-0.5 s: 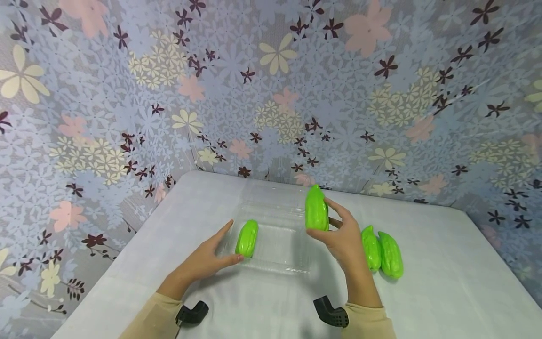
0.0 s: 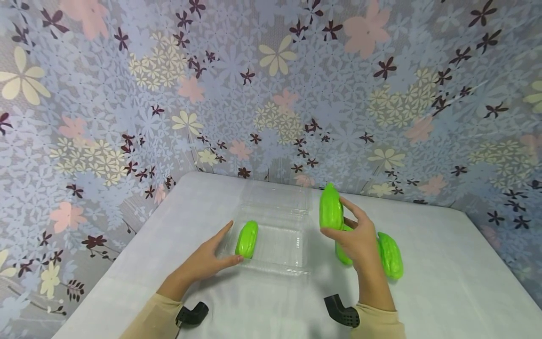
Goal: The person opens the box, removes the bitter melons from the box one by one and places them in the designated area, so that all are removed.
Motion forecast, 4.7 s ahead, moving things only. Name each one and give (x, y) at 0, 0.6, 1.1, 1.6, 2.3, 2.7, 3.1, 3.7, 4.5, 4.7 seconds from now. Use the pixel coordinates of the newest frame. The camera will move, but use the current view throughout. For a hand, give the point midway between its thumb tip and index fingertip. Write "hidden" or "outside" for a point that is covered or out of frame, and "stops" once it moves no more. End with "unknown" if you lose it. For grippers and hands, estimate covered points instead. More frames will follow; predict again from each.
green bitter melon: (331, 208) (350, 210) (375, 214) (389, 222) (409, 236) (410, 243) (418, 248) (413, 255) (413, 264) (413, 264)
right hand: (338, 212) (358, 214) (382, 219) (397, 225) (416, 237) (419, 243) (426, 251) (421, 258) (416, 231) (409, 225)

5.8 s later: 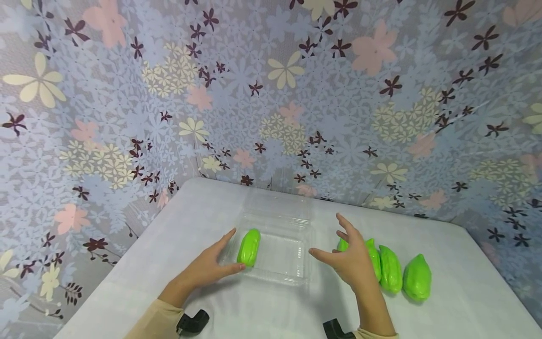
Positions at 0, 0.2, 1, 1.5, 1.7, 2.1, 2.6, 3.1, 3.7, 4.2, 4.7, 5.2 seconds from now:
right hand: (331, 229) (323, 230) (296, 233) (282, 236) (275, 239) (267, 242) (258, 243) (253, 244) (249, 245) (250, 245) (252, 242) (259, 237)

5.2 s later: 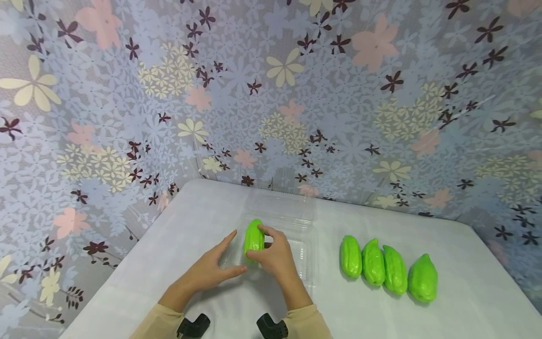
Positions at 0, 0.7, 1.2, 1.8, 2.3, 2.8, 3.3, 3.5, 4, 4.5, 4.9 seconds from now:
green bitter melon: (254, 239) (271, 235) (286, 237) (306, 247) (331, 264) (342, 281) (357, 302) (360, 303) (357, 315) stops
right hand: (260, 238) (276, 233) (292, 237) (310, 247) (334, 264) (346, 281) (359, 300) (362, 303) (362, 315) (367, 312) (375, 300)

